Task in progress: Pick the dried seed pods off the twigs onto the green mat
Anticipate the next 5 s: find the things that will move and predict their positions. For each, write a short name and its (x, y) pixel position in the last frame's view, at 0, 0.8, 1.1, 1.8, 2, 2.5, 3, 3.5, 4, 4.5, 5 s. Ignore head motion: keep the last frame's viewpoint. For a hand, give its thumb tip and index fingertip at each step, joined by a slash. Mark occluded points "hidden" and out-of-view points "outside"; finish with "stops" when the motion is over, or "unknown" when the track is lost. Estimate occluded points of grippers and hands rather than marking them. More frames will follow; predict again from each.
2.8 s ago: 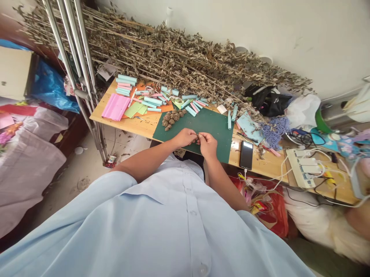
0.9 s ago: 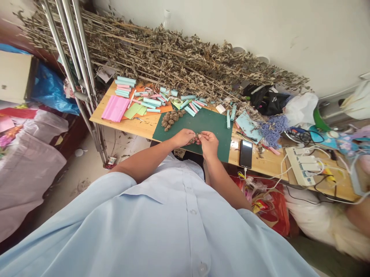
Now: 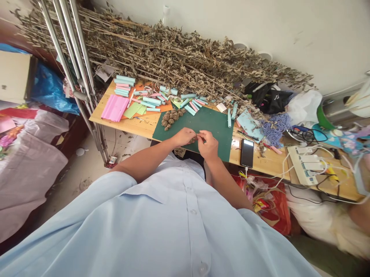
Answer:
left hand: (195, 136)/(196, 139) (196, 135)/(196, 138) (198, 133)/(197, 139) (198, 135)/(198, 140) (198, 137)/(197, 141) (197, 135)/(195, 139) (197, 135)/(194, 138) (200, 133)/(198, 137) (200, 126)/(196, 131) (199, 130)/(196, 130) (198, 123)/(196, 130)
right hand: (199, 137)/(200, 132) (198, 138)/(197, 134) (200, 136)/(201, 131) (199, 138)/(197, 137) (199, 139)/(197, 139) (198, 137)/(196, 137) (197, 136)/(195, 137) (202, 134)/(200, 135) (204, 133)/(201, 132) (202, 133)/(201, 134) (201, 134)/(202, 135)

